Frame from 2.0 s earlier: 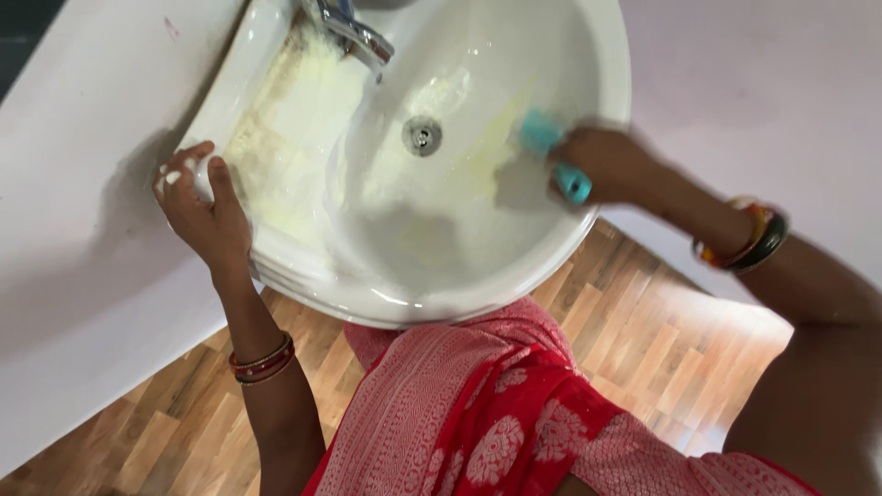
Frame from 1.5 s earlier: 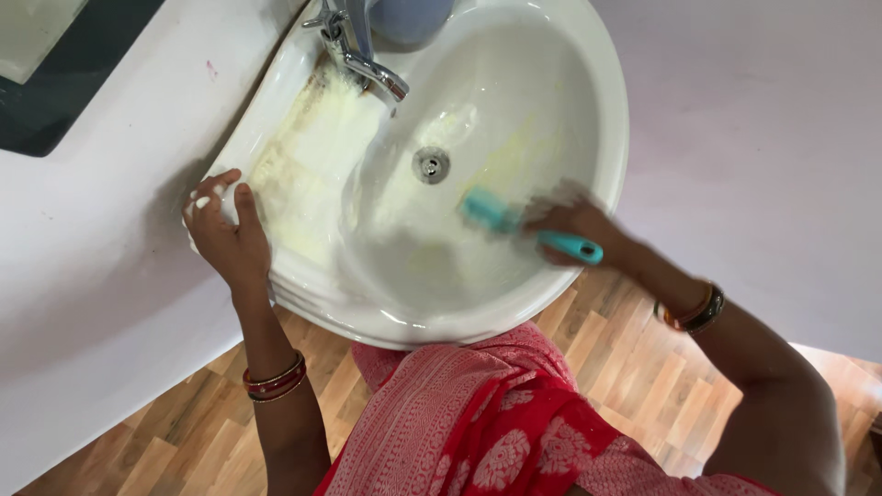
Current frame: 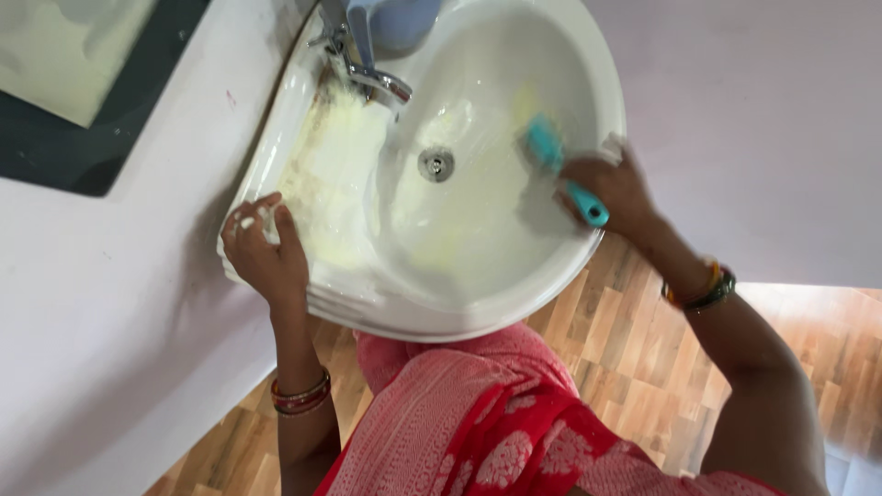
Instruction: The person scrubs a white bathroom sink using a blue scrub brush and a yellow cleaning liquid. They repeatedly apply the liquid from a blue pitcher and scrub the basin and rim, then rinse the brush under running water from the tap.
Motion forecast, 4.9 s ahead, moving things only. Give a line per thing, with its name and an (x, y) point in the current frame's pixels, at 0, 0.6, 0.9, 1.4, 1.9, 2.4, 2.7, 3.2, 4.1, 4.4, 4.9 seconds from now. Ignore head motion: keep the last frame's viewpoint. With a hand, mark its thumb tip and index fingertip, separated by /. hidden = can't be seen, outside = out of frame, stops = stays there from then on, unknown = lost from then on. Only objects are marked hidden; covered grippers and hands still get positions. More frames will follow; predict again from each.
turquoise scrub brush: (566, 175) (517, 204) (505, 220) (532, 143) (497, 179) (468, 147) (480, 154) (494, 222) (614, 110) (617, 111) (567, 204)
right hand: (551, 217)/(546, 206) (520, 216)/(516, 202) (521, 225)/(507, 205) (525, 208)/(515, 173) (517, 175)/(492, 180) (464, 140)/(455, 116) (459, 162)/(440, 147) (474, 208)/(464, 201) (566, 214)/(562, 201) (563, 218)/(567, 215) (529, 232)/(529, 208)

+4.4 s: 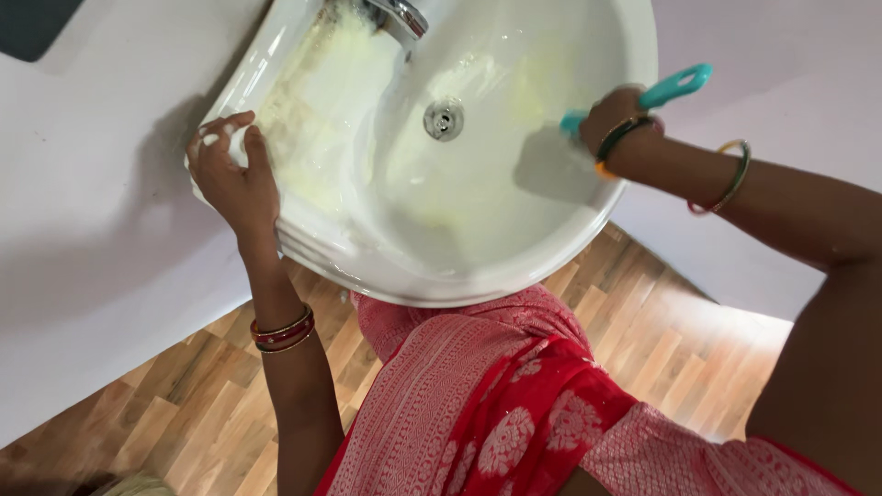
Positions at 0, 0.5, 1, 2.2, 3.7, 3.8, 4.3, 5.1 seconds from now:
turquoise scrub brush: (635, 102) (564, 195) (537, 171) (482, 212) (460, 190) (477, 153) (578, 118) (623, 108)
right hand: (558, 210)/(563, 208) (520, 218)/(525, 193) (509, 184)/(478, 149) (445, 220)/(425, 194) (432, 220)/(414, 197) (427, 186)/(413, 156) (526, 151)/(499, 92) (558, 171)/(542, 148)

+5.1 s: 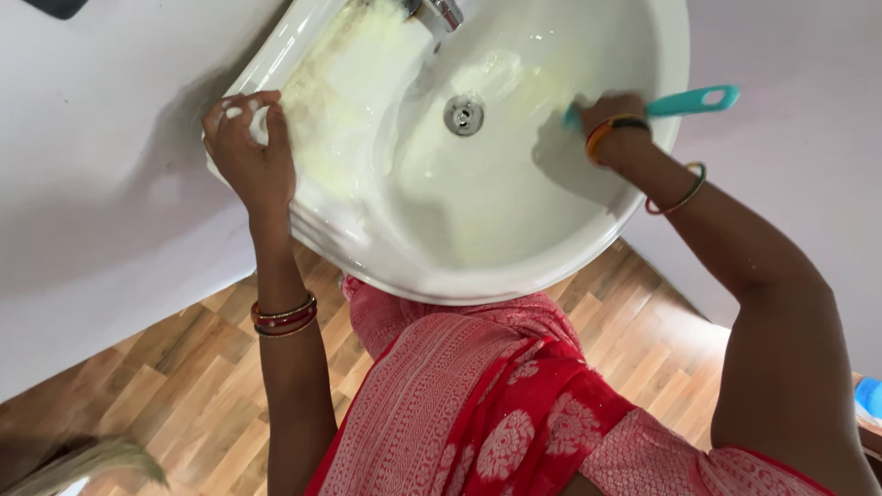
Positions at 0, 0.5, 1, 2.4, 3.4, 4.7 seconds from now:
turquoise scrub brush: (649, 109) (630, 155) (578, 207) (660, 69) outside (594, 9)
right hand: (576, 168)/(562, 143) (569, 210)/(559, 200) (509, 236)/(493, 219) (624, 129)/(612, 118) (589, 14)/outside (532, 37)/(509, 35)

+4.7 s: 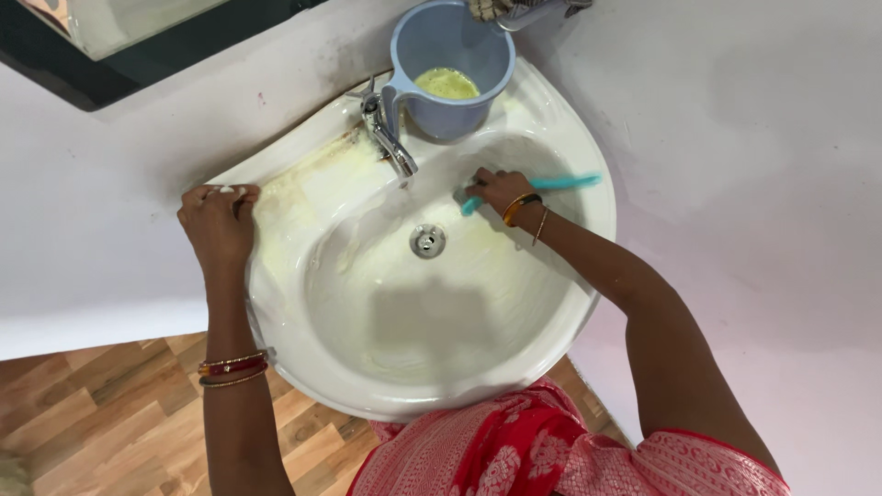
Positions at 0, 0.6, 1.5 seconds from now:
turquoise scrub brush: (531, 186) (508, 193) (463, 228)
left hand: (247, 201)/(254, 201) (333, 204)/(306, 181) (357, 182)/(350, 157)
right hand: (479, 194)/(462, 188) (452, 208)/(439, 207) (413, 241)/(394, 233)

